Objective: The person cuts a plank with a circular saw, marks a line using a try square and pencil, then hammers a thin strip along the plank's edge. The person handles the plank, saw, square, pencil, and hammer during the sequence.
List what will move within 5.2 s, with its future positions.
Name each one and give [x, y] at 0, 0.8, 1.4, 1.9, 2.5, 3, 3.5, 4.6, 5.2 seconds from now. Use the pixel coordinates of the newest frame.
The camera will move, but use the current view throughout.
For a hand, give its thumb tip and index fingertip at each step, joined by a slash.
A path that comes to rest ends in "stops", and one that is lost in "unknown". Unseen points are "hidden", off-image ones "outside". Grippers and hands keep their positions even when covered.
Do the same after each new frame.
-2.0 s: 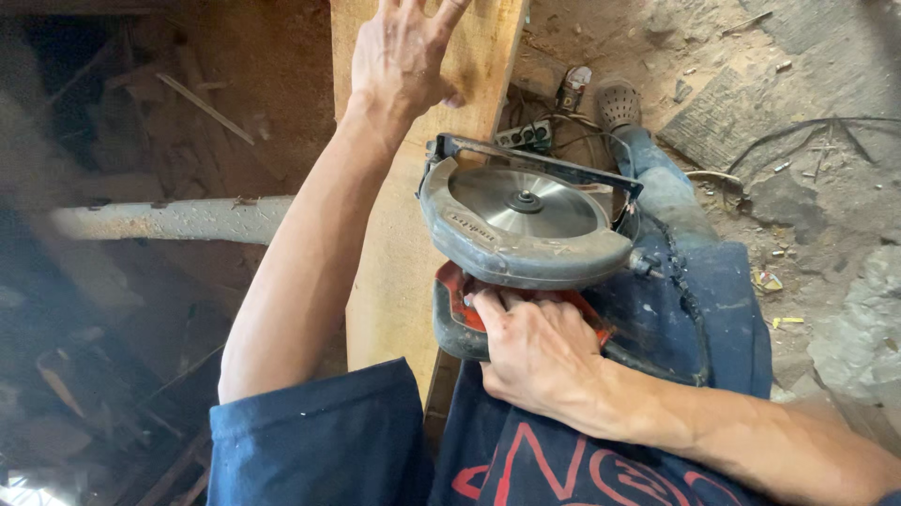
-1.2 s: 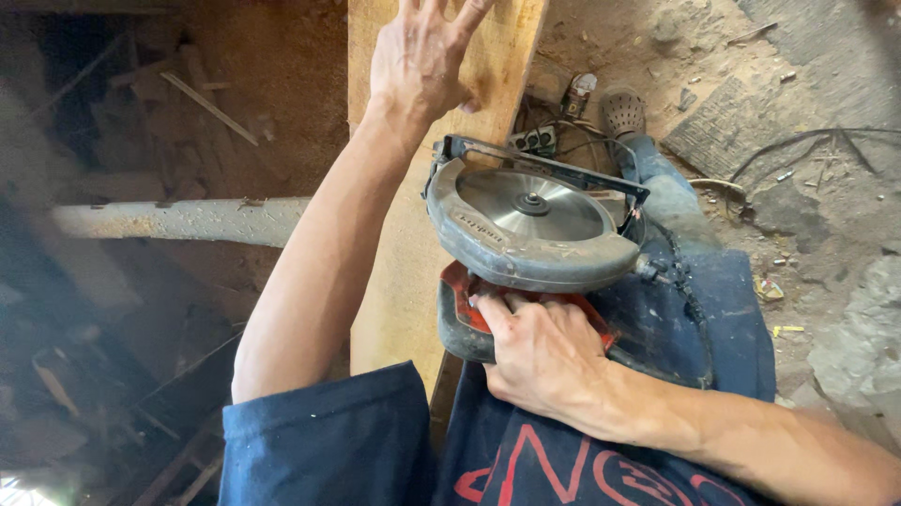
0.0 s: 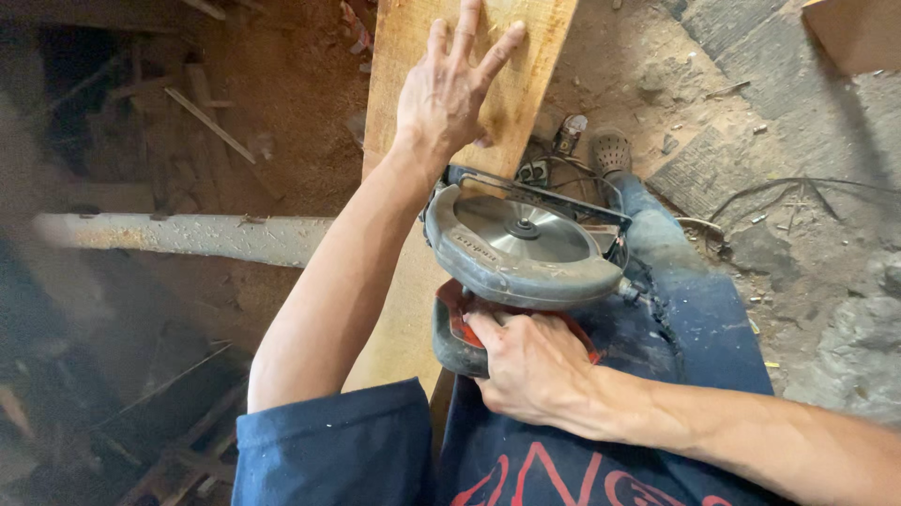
grey and red circular saw: [521, 264] [517, 259] [514, 254] [513, 251] [506, 248] [497, 243] [480, 241] [450, 230] [442, 231]
left hand: [480, 146]/[521, 22] [489, 142]/[534, 15] [491, 138]/[539, 10] [496, 138]/[538, 9] [498, 136]/[544, 9] [503, 136]/[548, 8] [501, 138]/[546, 8] [497, 135]/[540, 3] [500, 136]/[539, 3]
right hand: [483, 375]/[472, 323] [485, 362]/[475, 325] [484, 351]/[469, 313] [486, 344]/[466, 311] [477, 341]/[457, 306] [467, 339]/[447, 299] [451, 327]/[434, 300] [396, 329]/[385, 290] [371, 331]/[360, 293]

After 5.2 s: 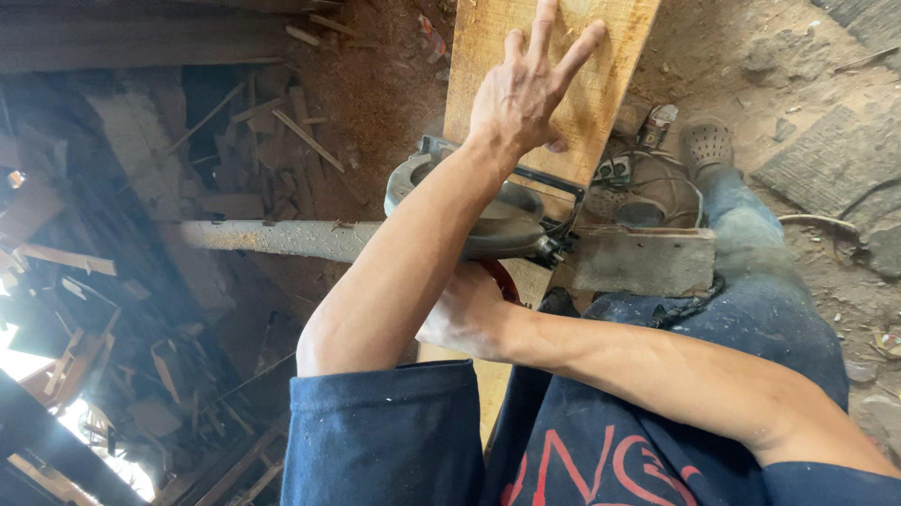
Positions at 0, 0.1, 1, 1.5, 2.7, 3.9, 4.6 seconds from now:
grey and red circular saw: [481, 232] [476, 230] [470, 224] [440, 212] [383, 151] [439, 255] [437, 256]
left hand: [553, 147]/[601, 18] [554, 147]/[603, 16] [553, 145]/[609, 18] [554, 145]/[613, 20] [553, 112]/[572, 10] [415, 344]/[405, 360] [397, 354]/[382, 377]
right hand: [404, 318]/[398, 281] [402, 320]/[399, 280] [393, 315]/[391, 276] [387, 306]/[380, 271] [357, 219]/[330, 186] [406, 319]/[381, 323] [390, 343]/[392, 335]

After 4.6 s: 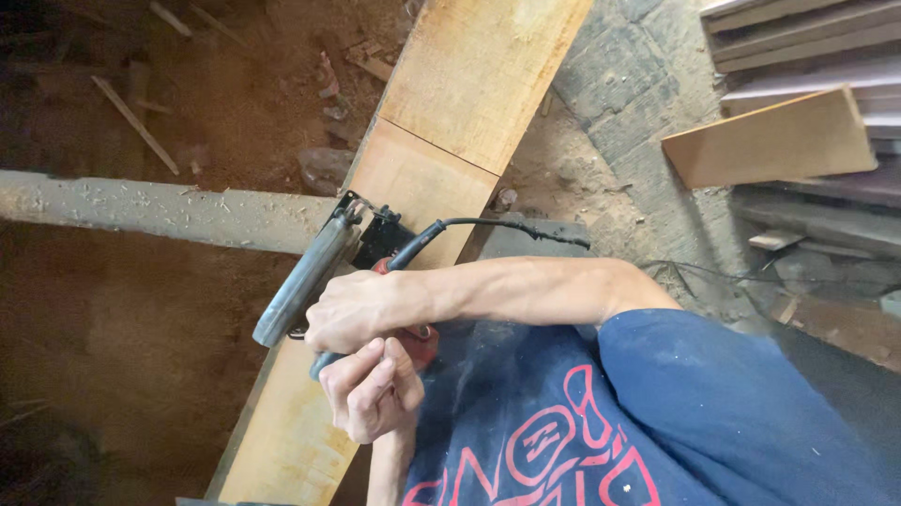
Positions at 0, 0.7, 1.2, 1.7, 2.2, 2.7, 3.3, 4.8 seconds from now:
grey and red circular saw: [352, 278] [365, 289] [318, 249] stops
short wooden plank section: [486, 70] [486, 70] [486, 70] [517, 88] [528, 67] [500, 72] [471, 37] [482, 49]
left hand: [392, 345]/[386, 365] [404, 205]/[393, 201] unknown
right hand: [350, 349]/[349, 341] [379, 362]/[344, 345] [596, 79]/[609, 78] [555, 94]/[559, 92] [548, 103]/[554, 100] [530, 97]/[536, 96] [484, 138]/[487, 146] [476, 164]/[478, 165]

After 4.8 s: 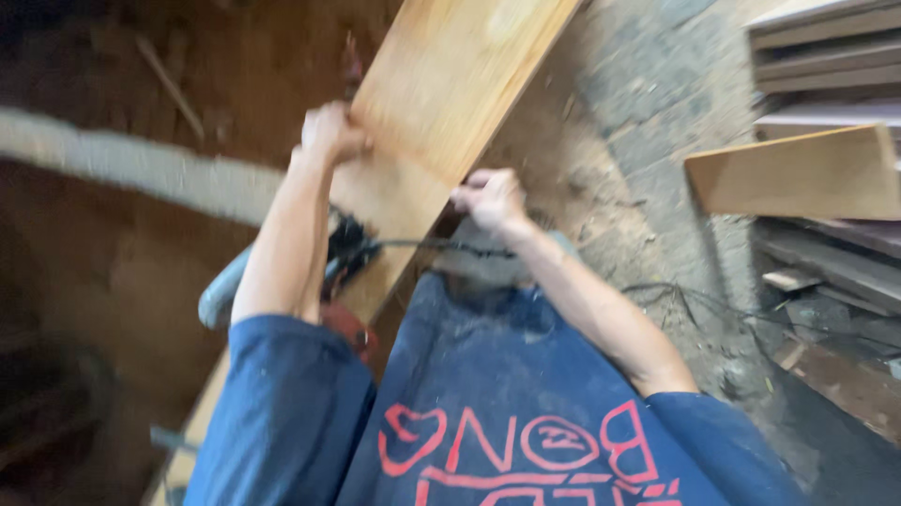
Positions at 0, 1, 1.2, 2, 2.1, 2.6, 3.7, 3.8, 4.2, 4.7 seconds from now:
grey and red circular saw: [317, 274] [317, 274] [317, 274] [317, 274] [317, 274] [317, 274] [232, 265] [240, 271] [256, 291] [263, 311]
short wooden plank section: [465, 77] [478, 65] [483, 54] [481, 33] [493, 18] [455, 15] [391, 97] stops
left hand: [366, 142]/[353, 120] [382, 128]/[371, 111] [379, 127]/[371, 109] [409, 154]/[366, 108] [403, 158]/[374, 119] [278, 123]/[258, 98] [320, 349]/[312, 351] [343, 343]/[335, 345] [398, 328]/[391, 332] [437, 400]/[435, 401]
right hand: [457, 192]/[461, 192] [473, 188]/[473, 175] [474, 184]/[474, 173] [470, 120]/[490, 111] [458, 116]/[476, 101] [448, 139]/[478, 109] [229, 301]/[204, 288] [228, 302]/[203, 288] [277, 320]/[222, 307] [289, 366]/[254, 351]

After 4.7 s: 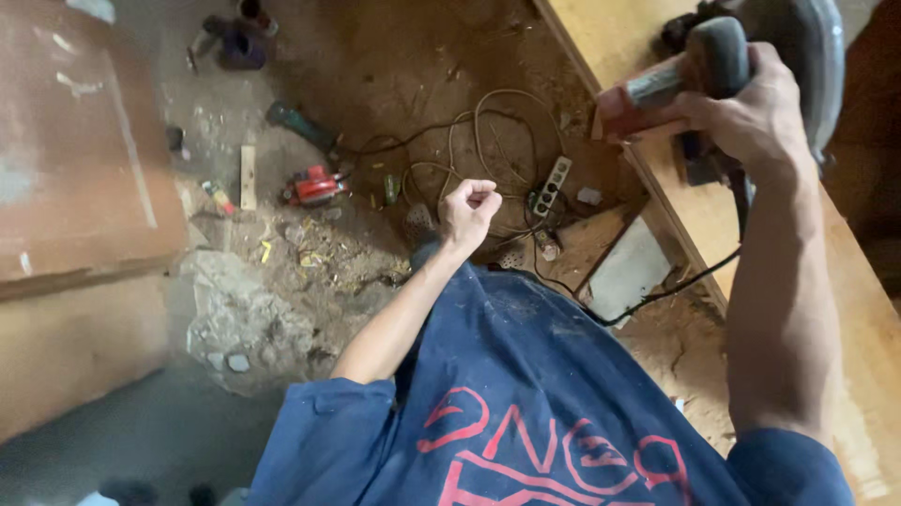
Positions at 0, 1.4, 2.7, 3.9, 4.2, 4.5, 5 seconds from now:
grey and red circular saw: [739, 84] outside [275, 33] [271, 64] [259, 57] [216, 31] [216, 31]
left hand: [497, 192]/[492, 184] [276, 166]/[274, 168] [261, 122]/[259, 125] [307, 160]/[312, 165] [308, 145]/[314, 150] [259, 102]/[276, 103] [214, 46]/[230, 61]
right hand: [682, 102]/[724, 65] outside [294, 55]/[294, 38] [298, 98]/[285, 85] [291, 88]/[282, 74] [294, 54]/[302, 53] [327, 54]/[337, 53]

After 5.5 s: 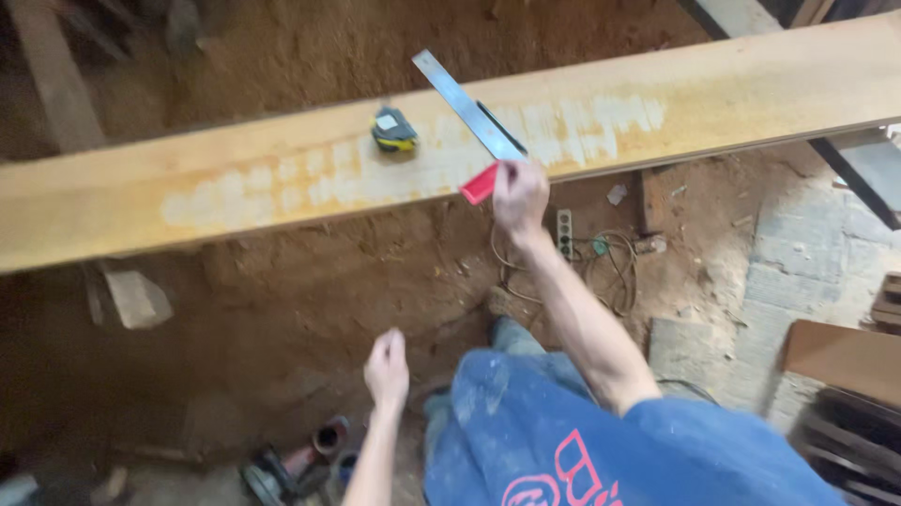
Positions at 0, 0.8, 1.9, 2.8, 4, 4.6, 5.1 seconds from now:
try square with red handle: [479, 134] [594, 141] outside outside outside outside outside
black pencil: [504, 129] [644, 290] outside outside outside outside outside
left hand: [399, 335]/[400, 333] [492, 216]/[498, 189] outside outside outside outside outside
right hand: [499, 169]/[500, 162] [628, 298]/[621, 304] [879, 365]/[874, 369] outside outside outside outside

